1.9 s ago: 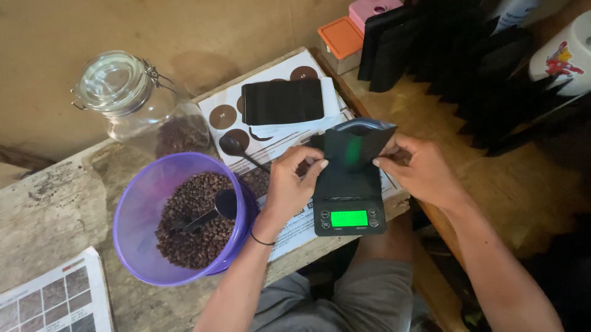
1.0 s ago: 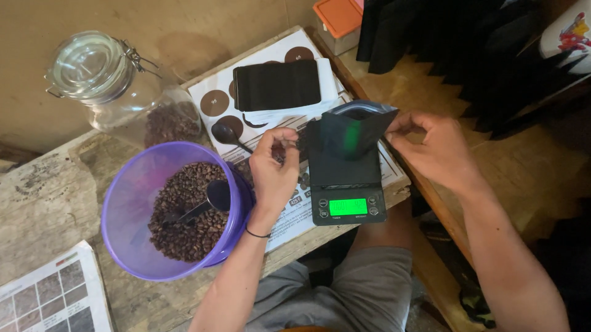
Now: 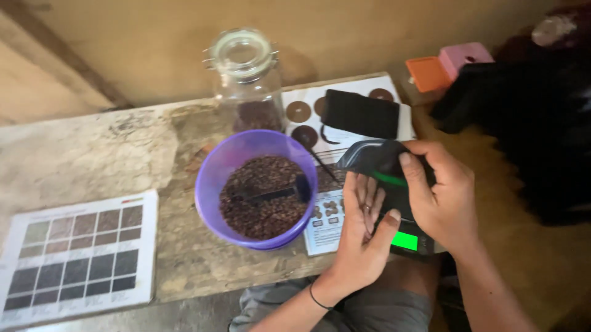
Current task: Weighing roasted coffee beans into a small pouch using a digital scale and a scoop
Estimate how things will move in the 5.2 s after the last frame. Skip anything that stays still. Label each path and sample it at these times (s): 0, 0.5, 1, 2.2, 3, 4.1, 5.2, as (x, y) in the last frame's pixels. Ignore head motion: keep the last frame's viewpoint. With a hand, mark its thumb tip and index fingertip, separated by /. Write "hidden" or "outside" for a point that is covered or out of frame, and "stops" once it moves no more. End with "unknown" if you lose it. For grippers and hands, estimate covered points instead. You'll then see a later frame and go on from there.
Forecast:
small black pouch: (380, 164) (319, 154) (312, 149) (315, 146) (385, 155) (436, 172) (428, 171)
left hand: (392, 218)/(349, 173) (357, 197)/(320, 150) (349, 190)/(311, 144) (354, 188)/(324, 152) (360, 173)/(349, 145) (413, 168)/(415, 156) (386, 165)/(394, 152)
right hand: (408, 157)/(404, 150) (334, 140)/(316, 121) (325, 136)/(298, 118) (329, 133)/(297, 115) (415, 134)/(413, 129) (461, 180)/(466, 173) (467, 183)/(465, 174)

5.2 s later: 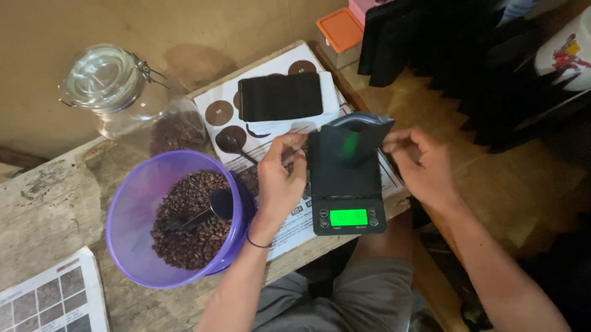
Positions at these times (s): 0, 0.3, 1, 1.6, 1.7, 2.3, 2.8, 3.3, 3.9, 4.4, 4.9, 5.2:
small black pouch: (353, 144) (350, 145) (243, 160) (203, 171) (201, 170) (208, 170) (214, 166) (210, 165) (270, 160) (340, 151) (351, 148) (350, 143)
left hand: (302, 154)/(305, 138) (318, 161)/(298, 132) (252, 202)/(236, 171) (236, 197)/(210, 171) (235, 196)/(208, 168) (240, 195)/(215, 164) (251, 193)/(238, 171) (243, 190)/(214, 159) (259, 191)/(212, 154) (310, 148)/(316, 144) (321, 142)/(325, 140) (315, 142)/(322, 133)
right hand: (394, 145)/(389, 137) (397, 144)/(409, 116) (251, 165)/(244, 114) (213, 169)/(158, 138) (207, 167)/(149, 144) (220, 163)/(161, 153) (214, 160)/(154, 145) (218, 161)/(169, 138) (288, 137)/(269, 112) (372, 134)/(365, 133) (384, 141)/(383, 137) (380, 145)/(383, 137)

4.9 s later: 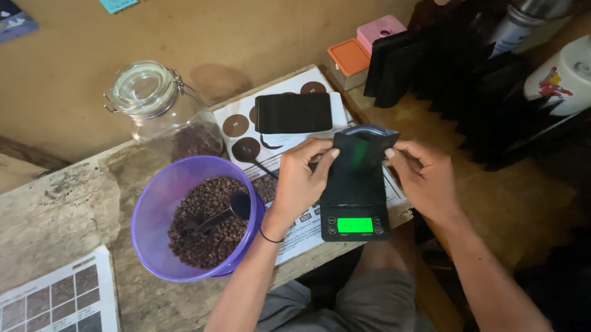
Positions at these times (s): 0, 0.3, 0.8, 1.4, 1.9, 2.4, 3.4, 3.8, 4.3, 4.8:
small black pouch: (360, 158) (359, 154) (360, 154) (359, 154) (374, 142) (383, 146) (369, 166) (366, 171) (369, 175) (372, 176)
left hand: (334, 151)/(338, 149) (328, 151)/(335, 143) (311, 151)/(315, 143) (326, 158)/(327, 134) (374, 150)/(364, 129) (393, 135)/(389, 135) (360, 128)/(364, 132) (358, 136)/(359, 141) (369, 143)/(371, 145) (366, 141)/(362, 142)
right hand: (390, 152)/(389, 149) (386, 156)/(389, 149) (394, 146)/(395, 143) (388, 160)/(392, 148) (389, 146)/(394, 144) (395, 139)/(401, 140) (385, 138)/(397, 148) (378, 144)/(387, 154) (374, 145)/(378, 150) (383, 150)/(386, 151)

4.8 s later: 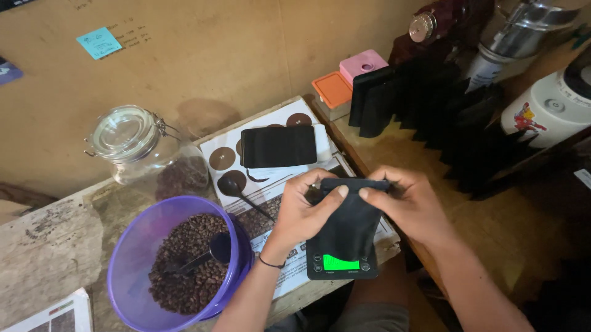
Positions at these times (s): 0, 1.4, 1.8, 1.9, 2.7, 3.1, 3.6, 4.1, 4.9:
small black pouch: (351, 220) (381, 177) (400, 134) (398, 131) (387, 121) (385, 118) stops
left hand: (343, 187)/(339, 188) (360, 170)/(360, 167) (382, 125)/(380, 124) (381, 122)/(379, 122) (375, 130)/(371, 128) (377, 125)/(373, 124) (379, 130)/(375, 126) (353, 154)/(353, 147) (270, 178)/(274, 167)
right hand: (361, 195)/(364, 197) (413, 160)/(411, 160) (440, 128)/(449, 116) (434, 130)/(451, 115) (389, 147)/(401, 137) (388, 149)/(396, 137) (390, 151)/(397, 137) (382, 142)/(388, 146) (290, 172)/(286, 158)

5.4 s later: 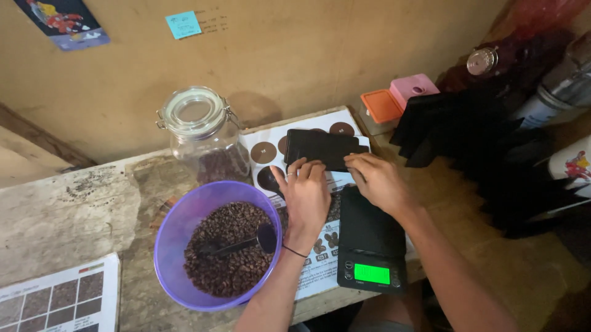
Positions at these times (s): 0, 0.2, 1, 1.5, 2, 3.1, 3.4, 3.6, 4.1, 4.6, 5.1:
small black pouch: (323, 150) (326, 150) (389, 188) (376, 188) (377, 190) (381, 186) (380, 191) (381, 189) (384, 188) stops
left hand: (322, 174)/(325, 169) (331, 172)/(333, 167) (357, 182)/(356, 187) (374, 190)/(373, 194) (375, 198)/(377, 196) (383, 201)/(383, 198) (387, 205)/(388, 203) (391, 208)/(390, 210) (402, 210)/(400, 215) (399, 215)/(395, 217) (397, 215)/(390, 221)
right hand: (348, 166)/(346, 167) (373, 166)/(363, 165) (416, 171)/(423, 156) (378, 201)/(376, 195) (388, 204)/(388, 196) (392, 207)/(393, 201) (389, 217)/(398, 205) (392, 222)/(402, 208) (398, 221)/(405, 210) (408, 219)/(407, 218) (407, 217)/(408, 219)

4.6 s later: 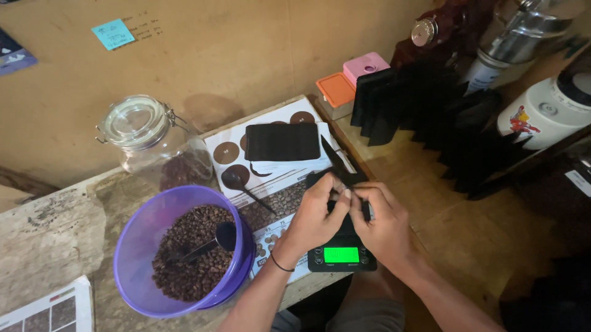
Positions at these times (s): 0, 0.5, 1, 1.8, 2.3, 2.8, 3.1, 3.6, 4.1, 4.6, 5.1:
small black pouch: (340, 167) (341, 167) (348, 167) (347, 167) (352, 190) (344, 196) (345, 194) (347, 195) (344, 201) (321, 204) (302, 210)
left hand: (346, 193)/(343, 195) (345, 193)/(340, 200) (342, 198)/(338, 202) (348, 201)/(341, 209) (321, 171)/(321, 155) (320, 171)/(322, 163) (318, 172)/(318, 167) (308, 168)/(310, 169) (353, 194)/(352, 174) (333, 196)/(330, 177) (330, 238)/(311, 183)
right hand: (353, 195)/(351, 195) (355, 194)/(354, 195) (355, 196)/(356, 197) (360, 201)/(358, 194) (359, 210)/(374, 211) (358, 216)/(367, 216) (361, 218)/(371, 215) (370, 215)/(385, 216) (341, 212)/(357, 208) (314, 226)/(325, 220) (314, 231)/(310, 224)

